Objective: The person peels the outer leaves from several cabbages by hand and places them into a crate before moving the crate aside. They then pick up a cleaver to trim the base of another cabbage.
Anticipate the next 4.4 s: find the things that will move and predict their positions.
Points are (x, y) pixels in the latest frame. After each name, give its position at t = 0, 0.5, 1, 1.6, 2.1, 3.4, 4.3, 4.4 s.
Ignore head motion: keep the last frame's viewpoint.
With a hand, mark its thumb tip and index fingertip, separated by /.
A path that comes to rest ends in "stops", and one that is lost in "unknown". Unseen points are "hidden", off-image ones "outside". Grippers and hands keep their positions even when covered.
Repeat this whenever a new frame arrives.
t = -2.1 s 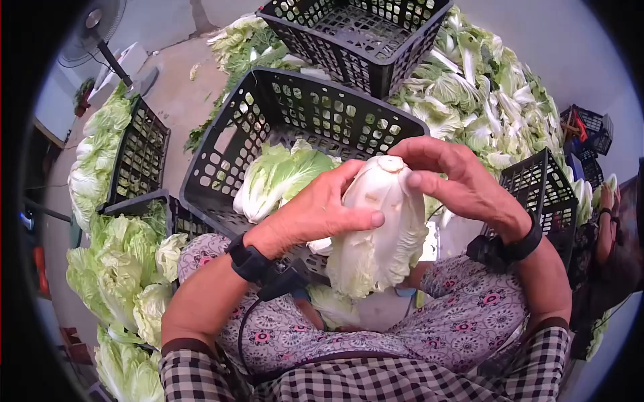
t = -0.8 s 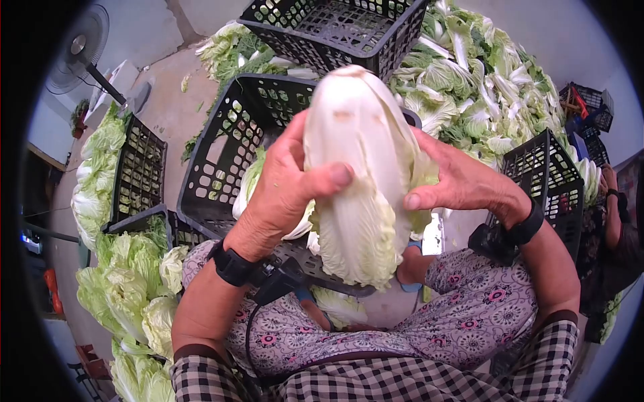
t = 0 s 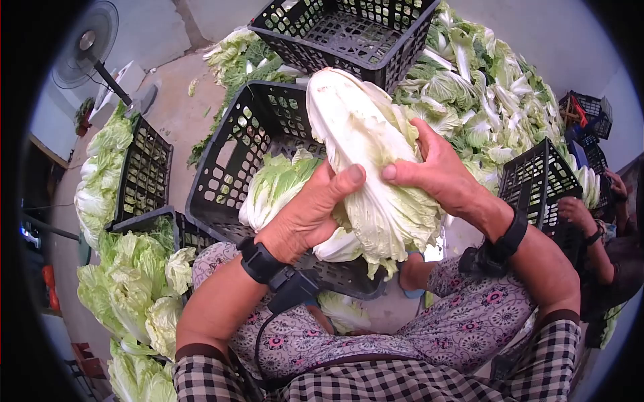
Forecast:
pale napa cabbage: (372, 169) (393, 159) (526, 110) (570, 203) (545, 217) hidden hidden hidden
napa cabbage with loose green leaf: (280, 189) (280, 189) (280, 189) (280, 189) (280, 189) (280, 189) (303, 175) (303, 175)
left hand: (365, 164)/(371, 141) (361, 150)/(375, 132) (327, 147)/(340, 143) (302, 143)/(312, 137) (290, 135)/(293, 134) (281, 160)/(269, 158) (280, 200)/(255, 183) (280, 199)/(261, 184)
right hand: (384, 174)/(386, 125) (410, 165)/(399, 114) (552, 117)/(542, 89) (576, 199)/(580, 196) (555, 219)/(564, 208) (445, 159)/(437, 127) (438, 182)/(429, 151) (435, 183)/(426, 152)

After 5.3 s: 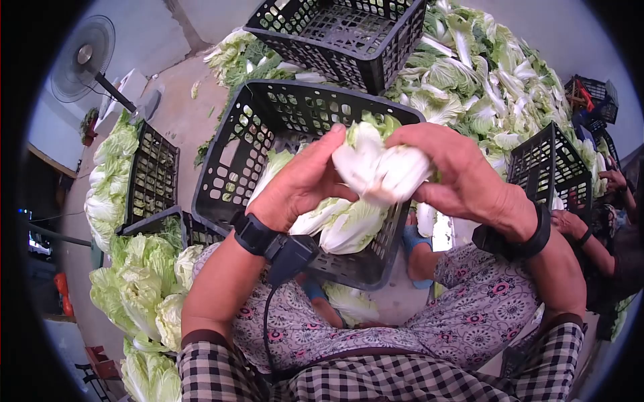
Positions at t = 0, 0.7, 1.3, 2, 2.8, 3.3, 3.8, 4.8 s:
napa cabbage with loose green leaf: (377, 161) (379, 179) (378, 180) (376, 184) (377, 192) (382, 171) (375, 166) (364, 161)
left hand: (344, 126)/(368, 141) (381, 206)/(380, 149) (374, 202)/(380, 152) (382, 199)/(379, 155) (385, 201)/(385, 152) (380, 173)/(378, 128) (371, 159)/(376, 127) (345, 123)/(360, 113)
right hand: (410, 188)/(393, 142) (400, 200)/(387, 160) (402, 188)/(390, 147) (399, 194)/(393, 142) (407, 188)/(394, 135) (406, 183)/(393, 143) (404, 169)/(396, 143) (398, 189)/(384, 144)

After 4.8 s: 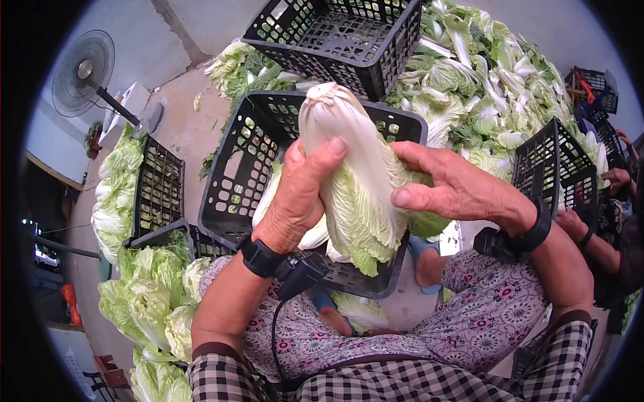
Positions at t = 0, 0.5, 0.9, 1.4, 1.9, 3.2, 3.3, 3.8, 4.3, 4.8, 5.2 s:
napa cabbage with loose green leaf: (357, 179) (349, 171) (304, 140) (361, 153) (526, 99) (599, 202) (599, 202) (599, 202) hidden hidden hidden
green and white napa cabbage: hidden hidden (324, 211) (324, 211) (324, 211) (324, 211) (324, 211) (320, 218) (325, 214) (349, 183) (369, 169)
left hand: (341, 137)/(357, 124) (302, 118)/(327, 109) (237, 104)/(260, 93) (332, 115)/(349, 103) (314, 146)/(315, 138) (308, 221)/(296, 223) (316, 222)/(303, 223) (311, 227)/(297, 221) (326, 231)/(318, 228) (333, 166)/(339, 165) (323, 133)/(354, 143)
right hand: (396, 202)/(383, 154) (407, 230)/(388, 183) (427, 204)/(419, 192) (382, 210)/(376, 126) (545, 76)/(528, 66) (524, 114)/(519, 100) (499, 126)/(499, 117) (466, 165)/(460, 150) (459, 173)/(448, 157) (433, 201)/(421, 138) (398, 219)/(389, 168)

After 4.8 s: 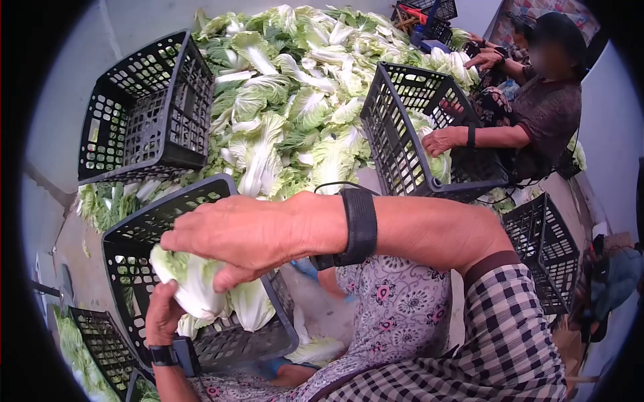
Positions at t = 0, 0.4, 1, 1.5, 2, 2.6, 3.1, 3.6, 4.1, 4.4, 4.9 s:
green and white napa cabbage: (196, 281) (196, 266) (212, 263) (208, 268) (214, 277) (207, 284) (184, 264) (177, 254) (227, 142) (340, 55) (440, 107)
left hand: (173, 281)/(184, 269) (136, 279)/(164, 262) (189, 302)/(145, 246) (146, 297)/(146, 253) (149, 296)/(152, 253) (149, 304)/(149, 254) (158, 300)/(160, 250) (137, 281)/(144, 240) (150, 266)/(161, 251) (157, 267)/(164, 256) (167, 266)/(174, 256)
right hand: (229, 285)/(180, 247) (213, 319)/(173, 292) (179, 296)/(167, 246) (188, 224)/(170, 195) (191, 229)/(179, 225) (203, 296)/(174, 249) (173, 309)/(145, 220) (182, 307)/(156, 241) (200, 163)/(203, 101) (331, 57)/(342, 37) (429, 112)/(439, 100)

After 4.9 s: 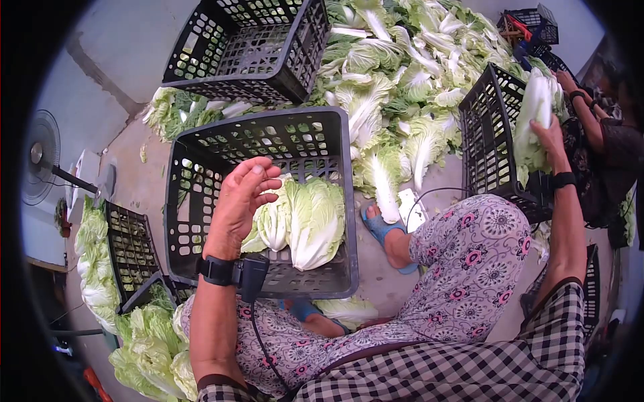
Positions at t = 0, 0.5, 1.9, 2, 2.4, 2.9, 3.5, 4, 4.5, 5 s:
large napa cabbage: (317, 223) (317, 223) (317, 223) (318, 222) (266, 172) (286, 174) (293, 180) (264, 172) (248, 165) (255, 177)
left hand: (260, 166)/(269, 162) (263, 170)/(269, 168) (313, 245)/(302, 252) (316, 248)/(305, 253) (233, 178)/(248, 174) (221, 171)/(266, 173) (291, 213)/(288, 166) (254, 189)/(253, 151) (246, 186)/(249, 150) (258, 202)/(257, 157)
right hand: (531, 120)/(540, 113) (495, 103)/(493, 90) (373, 163)/(352, 133) (368, 164)/(348, 134) (354, 187)/(314, 118) (327, 187)/(283, 133) (308, 190)/(299, 130) (321, 215)/(292, 147) (297, 203)/(283, 136) (308, 211)/(281, 137)

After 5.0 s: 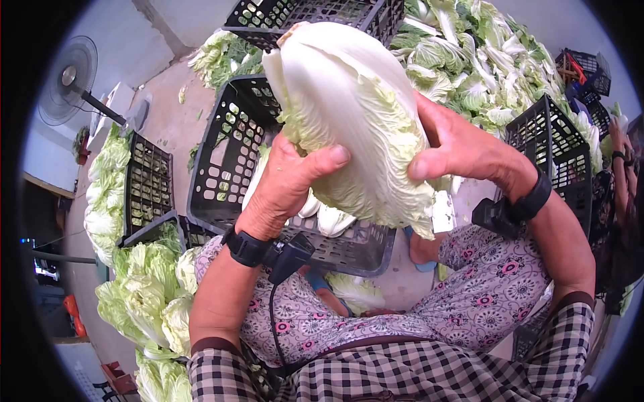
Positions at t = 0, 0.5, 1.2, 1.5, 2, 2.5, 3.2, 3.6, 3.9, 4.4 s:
large napa cabbage: (352, 123) (366, 128) (404, 125) (403, 127) (383, 132) (397, 112) (417, 98) (537, 74) (587, 140) hidden
left hand: (348, 149)/(344, 108) (366, 162)/(359, 122) (348, 165)/(348, 127) (351, 170)/(351, 136) (352, 157)/(351, 124) (338, 143)/(342, 105) (347, 149)/(341, 102) (306, 124)/(317, 112) (308, 124)/(315, 117) (308, 126)/(310, 122)
right hand: (412, 170)/(375, 96) (393, 161)/(381, 102) (445, 154)/(425, 89) (444, 154)/(427, 90) (409, 176)/(400, 89) (412, 140)/(408, 80) (435, 96)/(428, 56) (563, 64)/(550, 54) (599, 129)/(596, 128) (581, 120)/(578, 114)

